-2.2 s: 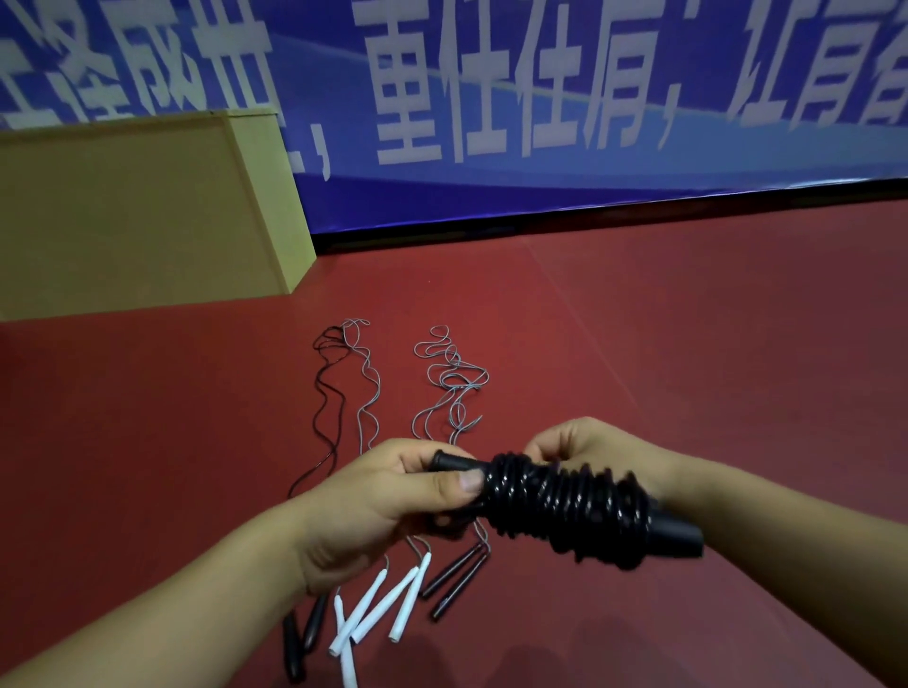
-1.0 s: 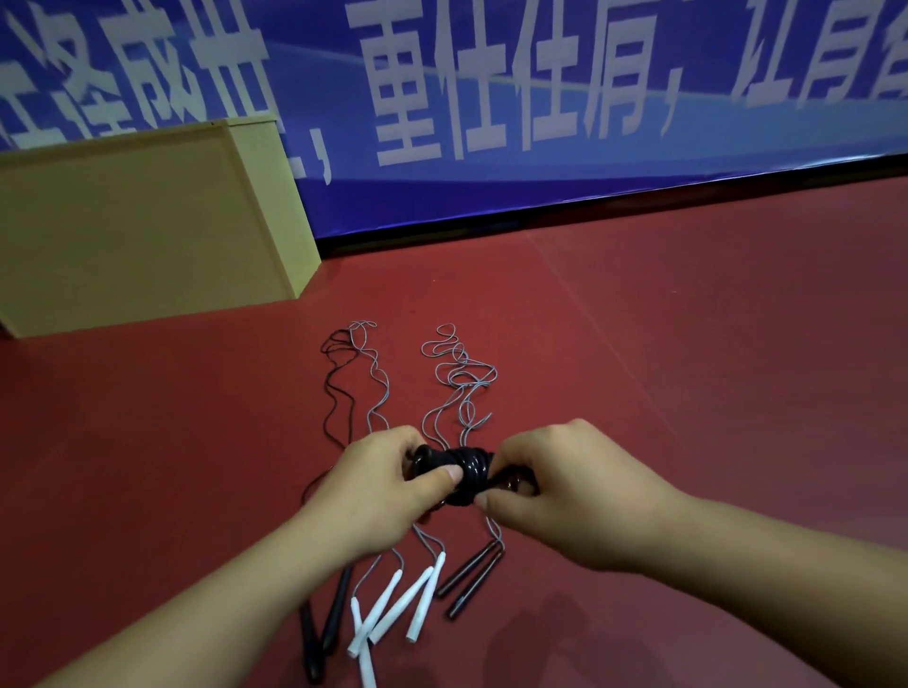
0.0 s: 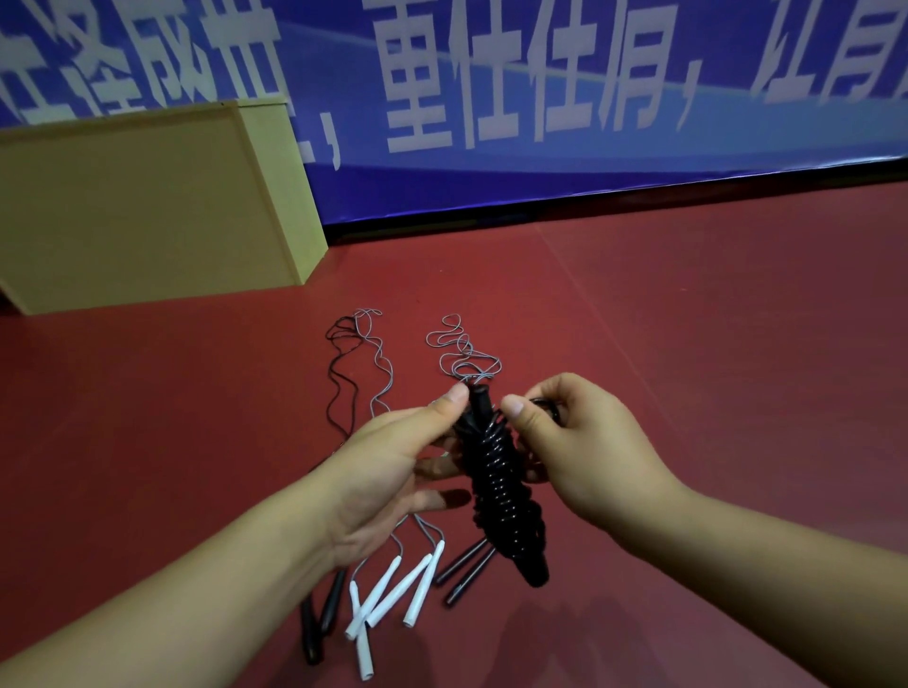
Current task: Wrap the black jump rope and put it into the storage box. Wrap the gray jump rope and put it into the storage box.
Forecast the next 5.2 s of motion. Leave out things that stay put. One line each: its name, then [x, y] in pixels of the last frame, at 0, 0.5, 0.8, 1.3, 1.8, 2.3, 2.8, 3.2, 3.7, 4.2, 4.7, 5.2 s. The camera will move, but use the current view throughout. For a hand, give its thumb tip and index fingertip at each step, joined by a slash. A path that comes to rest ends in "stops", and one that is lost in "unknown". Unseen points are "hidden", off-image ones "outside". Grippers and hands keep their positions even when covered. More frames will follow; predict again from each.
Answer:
coiled black jump rope: [501, 485] [444, 476] [441, 483] [448, 482] [463, 456] [472, 490] [462, 473] [304, 562] outside outside outside outside
left hand: [474, 391]/[496, 423] [466, 369]/[510, 419] [465, 371]/[477, 432] [452, 397]/[465, 436] [463, 409]/[459, 444] [490, 413]/[468, 459] [491, 411]/[469, 446] [363, 423]/[350, 500] outside outside outside outside
right hand: [501, 395]/[521, 414] [475, 412]/[491, 424] [463, 411]/[495, 425] [485, 395]/[488, 396] [480, 401]/[473, 408] [483, 404]/[494, 411] [495, 377]/[485, 414] [449, 384]/[431, 396] [75, 604]/[75, 642] outside outside outside

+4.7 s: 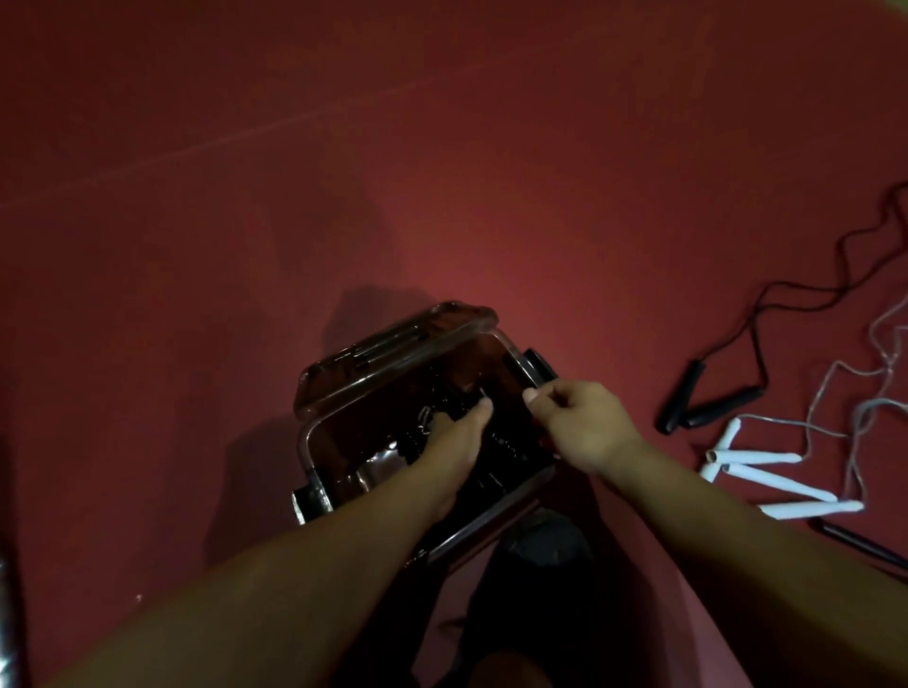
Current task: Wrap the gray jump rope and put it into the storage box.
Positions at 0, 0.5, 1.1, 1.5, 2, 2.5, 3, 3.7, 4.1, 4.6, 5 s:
coiled black jump rope: [490, 451] [502, 443] [509, 500] hidden hidden hidden hidden hidden hidden hidden hidden
gray jump rope with black handles: [860, 545] [860, 545] [860, 545] [860, 545] [860, 545] outside outside hidden hidden hidden hidden
left hand: [495, 396]/[462, 408] [495, 450]/[482, 418] [680, 356]/[652, 378] outside outside outside/[905, 619] outside unknown
right hand: [525, 391]/[531, 414] [647, 415]/[661, 459] [699, 367]/[701, 413] outside outside outside outside unknown

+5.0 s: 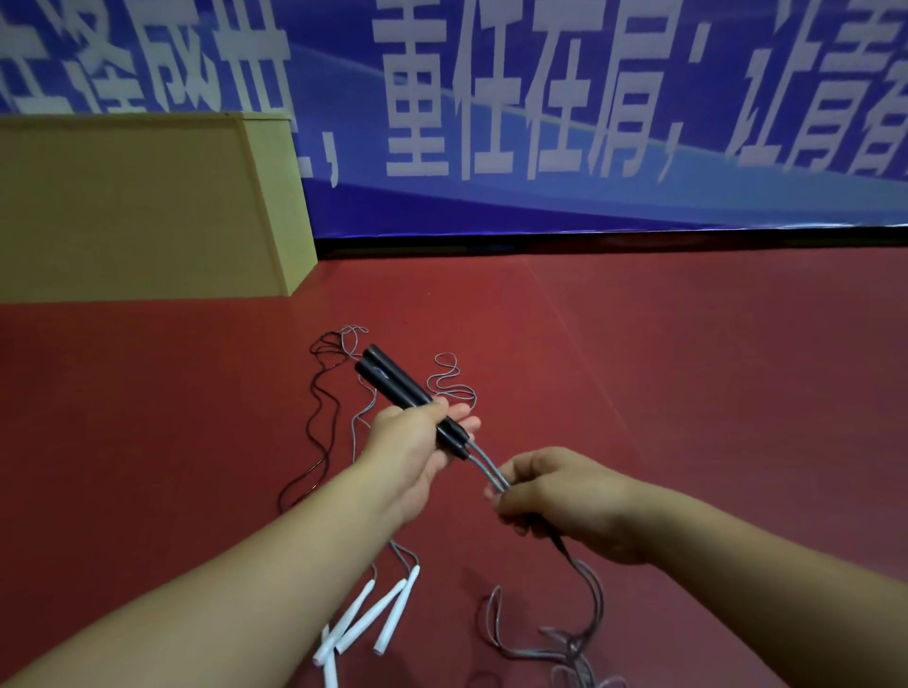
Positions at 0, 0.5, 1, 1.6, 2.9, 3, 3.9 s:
gray jump rope with black handles: [414, 401] [356, 373] [433, 431] [503, 450] [461, 459] [446, 455] [488, 462]
left hand: [444, 406]/[448, 405] [378, 391]/[386, 387] [440, 449]/[438, 446] [511, 412]/[508, 462] [450, 477]/[456, 475] [435, 471]/[442, 473] [477, 469]/[487, 509]
right hand: [496, 507]/[487, 504] [504, 508]/[519, 512] [510, 430]/[508, 435] [539, 379]/[538, 420] [557, 453]/[627, 466] [563, 441]/[621, 467] [561, 438]/[568, 455]

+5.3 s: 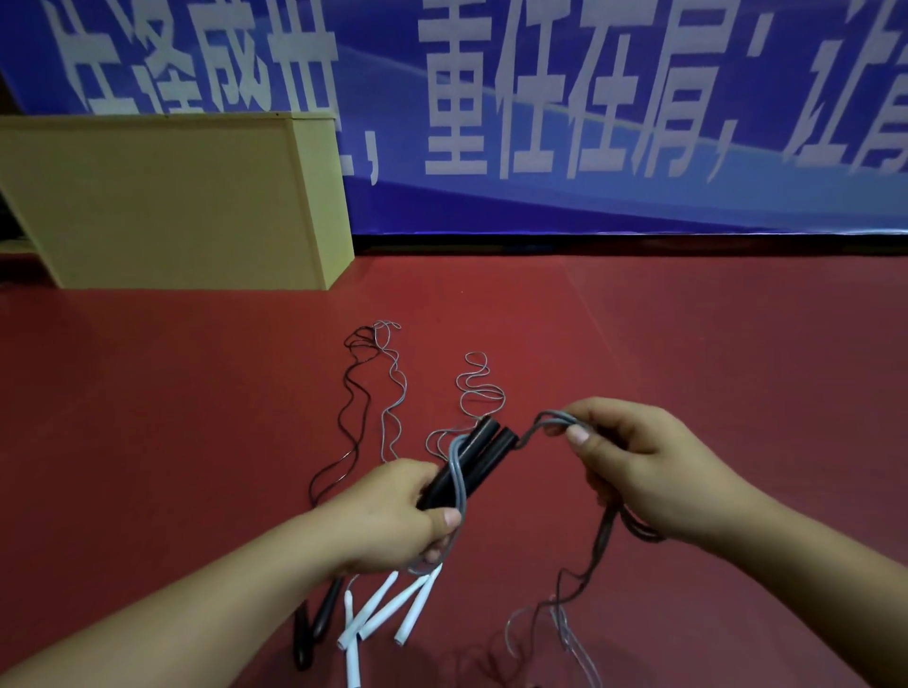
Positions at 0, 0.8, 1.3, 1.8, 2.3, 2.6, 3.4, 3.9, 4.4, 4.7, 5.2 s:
gray jump rope with black handles: [461, 471] [460, 441] [457, 423] [439, 423] [509, 516] [535, 526] [441, 403] [410, 394] [406, 393] [408, 399] [408, 404]
left hand: [451, 512]/[446, 523] [451, 464]/[466, 474] [461, 434]/[490, 447] [432, 444]/[443, 449] [486, 534]/[476, 535] [520, 550]/[517, 558] [436, 415]/[456, 427] [409, 411]/[421, 419] [405, 409]/[417, 418] [402, 419]/[414, 431] [399, 424]/[412, 434]
right hand: [569, 429]/[552, 440] [599, 419]/[594, 448] [600, 429]/[610, 461] [534, 466]/[538, 468] [553, 443]/[565, 466] [575, 448]/[586, 450] [542, 514]/[521, 494] [589, 491]/[550, 456] [546, 443]/[544, 481] [550, 479]/[553, 510] [522, 488]/[530, 494]

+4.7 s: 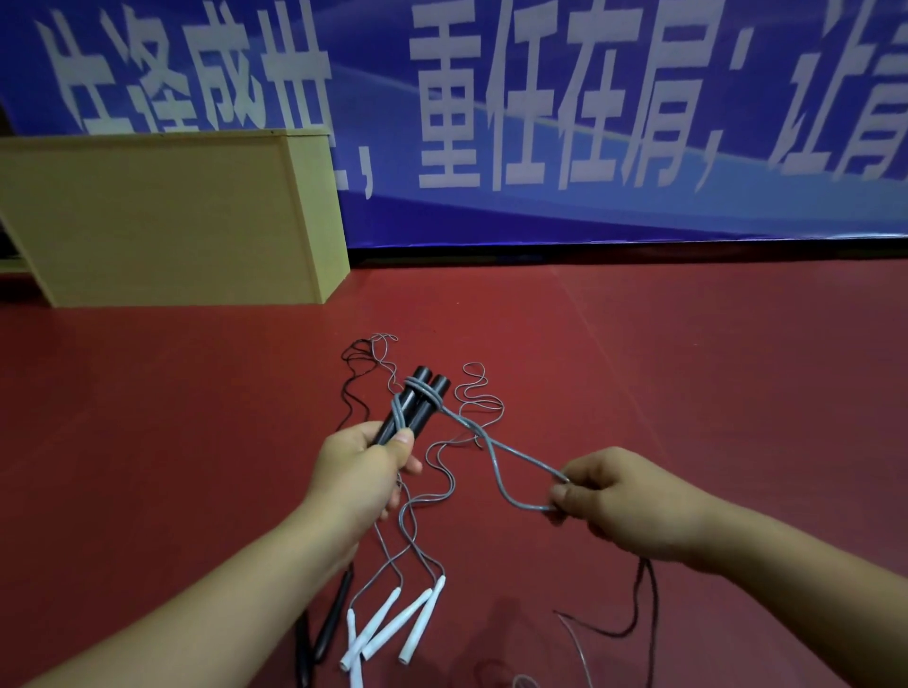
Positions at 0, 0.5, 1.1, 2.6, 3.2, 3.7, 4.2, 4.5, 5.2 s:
gray jump rope with black handles: [407, 411] [407, 416] [473, 509] [452, 423] [420, 415] [406, 416] [423, 434] [472, 502] [571, 587]
left hand: [402, 432]/[414, 443] [399, 437]/[412, 446] [458, 524]/[442, 539] [444, 443]/[457, 442] [416, 435]/[427, 437] [402, 436]/[410, 439] [416, 453]/[424, 464] [460, 521]/[446, 528] [541, 601]/[546, 603]
right hand: [551, 488]/[555, 519] [524, 498]/[531, 504] [548, 457]/[560, 480] [527, 444]/[511, 493] [522, 480]/[533, 519] [553, 474]/[529, 477] [511, 547]/[535, 556] [497, 543]/[545, 560] [552, 447]/[599, 478]

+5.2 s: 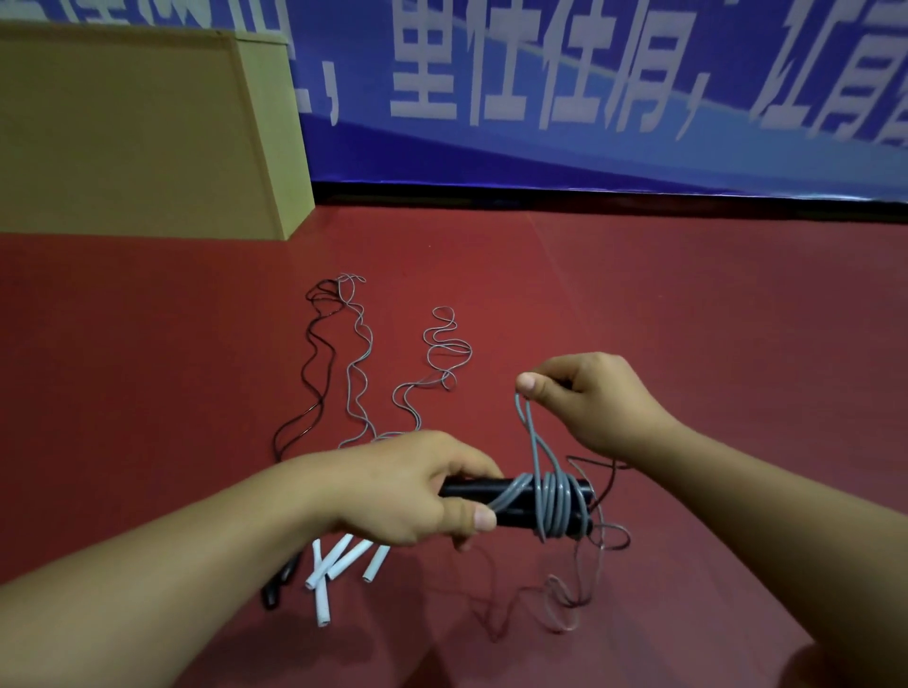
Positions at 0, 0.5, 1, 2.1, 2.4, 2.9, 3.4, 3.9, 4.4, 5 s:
gray jump rope with black handles: [525, 504] [547, 479] [439, 334] [423, 411] [476, 474] [525, 475] [470, 362] [415, 332] [405, 343] [436, 366]
left hand: [496, 515]/[500, 517] [512, 500]/[513, 505] [434, 358]/[442, 374] [409, 427]/[396, 435] [455, 483]/[440, 478] [497, 491]/[487, 496] [457, 380]/[465, 400] [410, 354]/[422, 373] [394, 365]/[404, 375] [419, 388]/[411, 405]
right hand: [515, 376]/[558, 407] [504, 395]/[513, 420] [479, 394]/[480, 424] [488, 403]/[505, 426] [510, 387]/[518, 401] [512, 417]/[526, 414] [494, 386]/[498, 430] [470, 427]/[477, 432] [481, 412]/[489, 428] [472, 436]/[504, 453]

